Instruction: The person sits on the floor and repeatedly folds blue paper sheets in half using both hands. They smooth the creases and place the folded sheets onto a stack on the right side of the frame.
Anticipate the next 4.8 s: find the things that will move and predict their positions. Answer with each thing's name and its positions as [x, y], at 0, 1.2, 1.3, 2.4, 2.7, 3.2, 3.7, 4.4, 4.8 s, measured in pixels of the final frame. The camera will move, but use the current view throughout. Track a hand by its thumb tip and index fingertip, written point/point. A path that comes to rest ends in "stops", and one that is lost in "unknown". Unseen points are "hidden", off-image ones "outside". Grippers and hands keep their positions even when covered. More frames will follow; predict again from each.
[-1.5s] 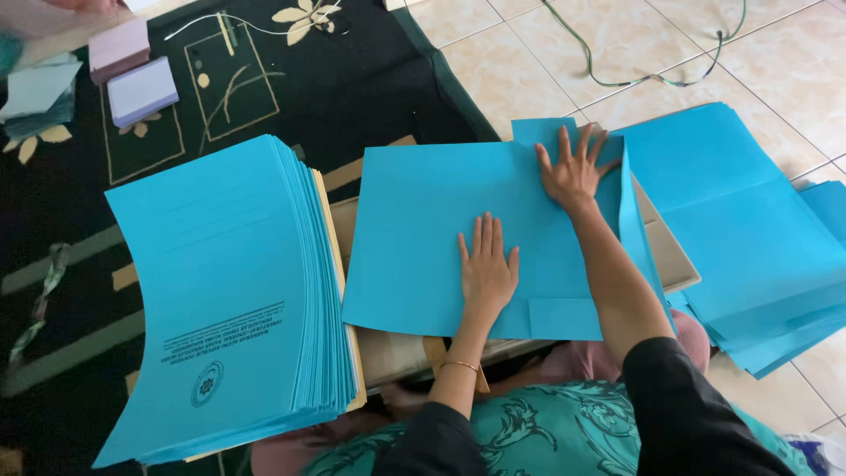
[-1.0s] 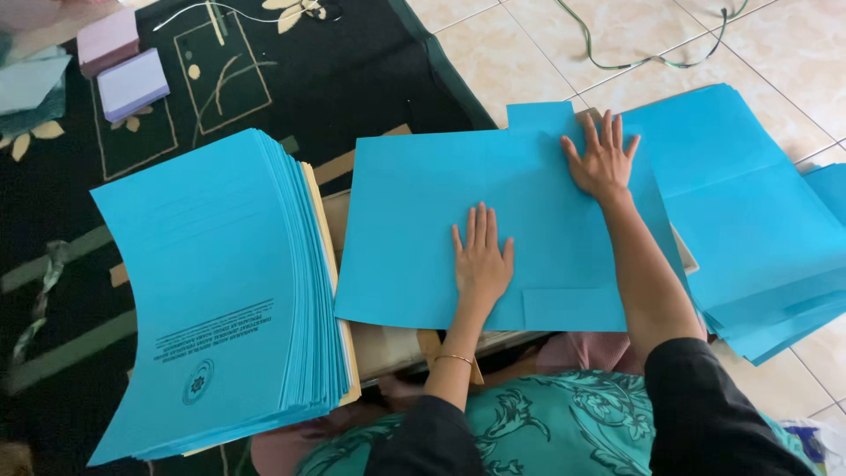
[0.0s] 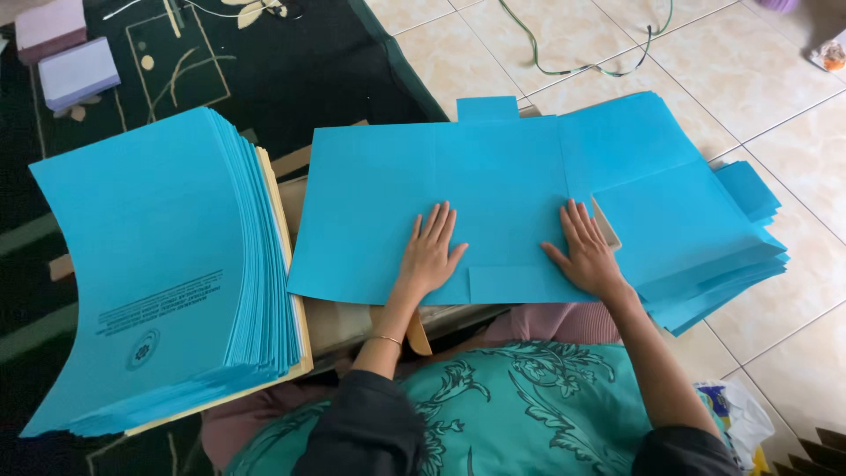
blue paper folder with flaps: [449, 212] [447, 209] [446, 209] [447, 210] [452, 211] [471, 181] [646, 106] [652, 184] [660, 186]
left hand: [467, 246]/[456, 212] [477, 308]/[461, 235] [478, 308]/[462, 236] [418, 239]/[388, 213] [418, 238]/[389, 214] [451, 236]/[434, 208] [625, 225]/[622, 174] [617, 249]/[608, 244] [609, 189]/[615, 161]
right hand: [541, 249]/[561, 211] [494, 311]/[498, 236] [485, 313]/[492, 237] [545, 241]/[587, 221] [575, 228]/[594, 212] [622, 174]/[617, 162] [725, 211]/[731, 209] [693, 262]/[704, 264] [688, 213]/[707, 207]

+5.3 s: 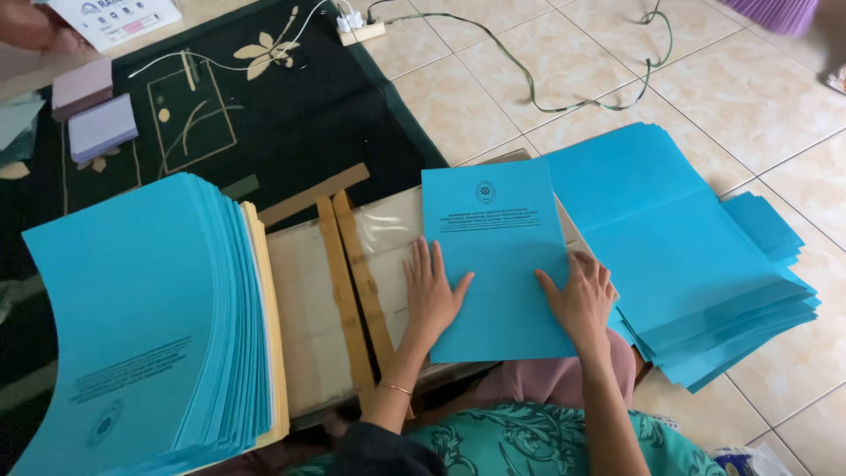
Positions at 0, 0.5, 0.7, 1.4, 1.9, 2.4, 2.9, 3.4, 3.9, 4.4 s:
blue paper folder with flaps: [500, 259] [501, 256] [498, 255] [507, 257] [503, 257] [504, 258] [502, 258] [504, 260] [489, 262] [440, 277]
left hand: [474, 275]/[435, 243] [469, 276]/[434, 246] [468, 274]/[433, 244] [469, 276]/[447, 246] [472, 277]/[449, 246] [477, 285]/[453, 252] [481, 289]/[456, 259] [500, 301]/[477, 269] [490, 300]/[477, 272] [435, 346]/[404, 281]
right hand: [535, 273]/[569, 259] [537, 272]/[576, 262] [539, 274]/[576, 268] [566, 268]/[581, 252] [543, 274]/[573, 258] [549, 283]/[578, 265] [538, 282]/[567, 275] [554, 284]/[578, 267] [537, 285]/[547, 239] [411, 360]/[405, 297]

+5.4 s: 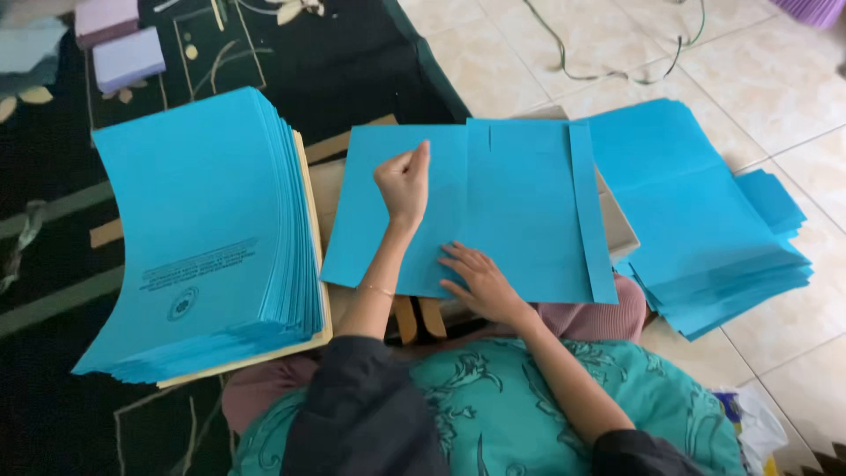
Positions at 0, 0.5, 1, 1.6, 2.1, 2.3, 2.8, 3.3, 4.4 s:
blue paper folder with flaps: [473, 209] [485, 223] [477, 218] [474, 225] [472, 224] [471, 224] [472, 227] [472, 227] [481, 225]
left hand: [423, 160]/[414, 201] [438, 174]/[432, 187] [483, 205]/[472, 203] [491, 164]/[474, 140] stops
right hand: [439, 292]/[438, 270] [442, 289]/[441, 267] [485, 258]/[485, 240] [493, 253]/[505, 222] [491, 194]/[510, 166] [489, 192]/[510, 157] [483, 147]/[493, 123] [492, 146]/[509, 123] [555, 183]/[589, 165]

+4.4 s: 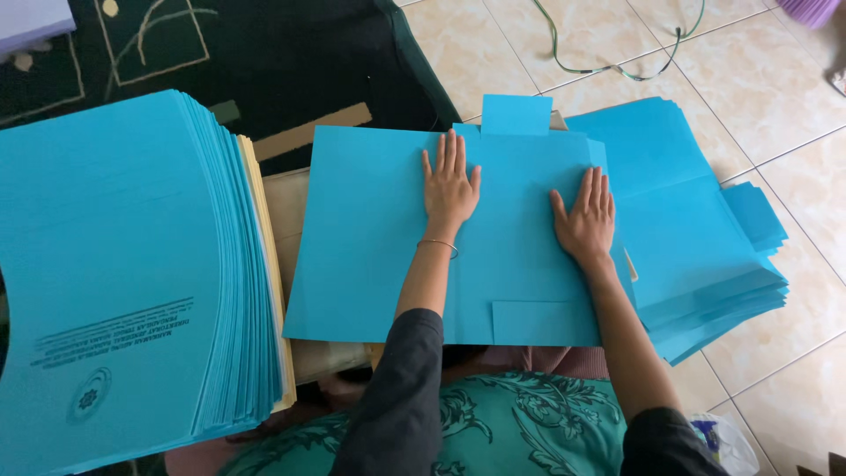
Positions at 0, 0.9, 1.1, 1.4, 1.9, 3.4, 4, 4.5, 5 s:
left hand: [479, 166]/[463, 136] [482, 200]/[464, 170] [485, 224]/[467, 191] [486, 284]/[472, 247] [484, 302]/[472, 264] [481, 181]/[463, 149] [485, 183]/[465, 151] [483, 182]/[463, 151] [481, 211]/[461, 179]
right hand: [551, 193]/[589, 172] [555, 256]/[596, 230] [554, 254]/[594, 227] [548, 291]/[594, 229] [565, 308]/[591, 227] [507, 272]/[529, 233] [525, 237]/[562, 209] stops

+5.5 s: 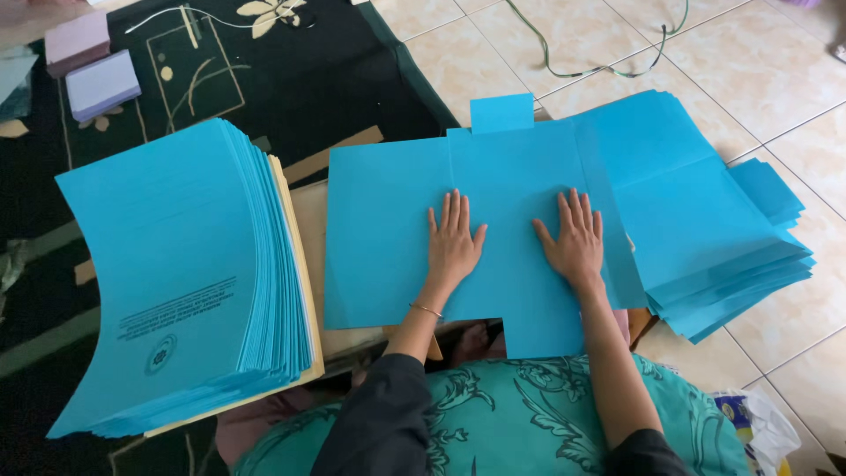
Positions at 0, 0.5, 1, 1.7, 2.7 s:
blue paper folder with flaps: [476, 227] [473, 224] [477, 227] [678, 134] [693, 174]
left hand: [487, 227]/[466, 199] [491, 274]/[475, 239] [495, 267]/[479, 236] [688, 240]/[682, 205] [684, 245]/[681, 213]
right hand: [533, 223]/[559, 198] [607, 237]/[635, 240] [623, 249]/[631, 237] [716, 252]/[729, 248] [688, 280]/[730, 287]

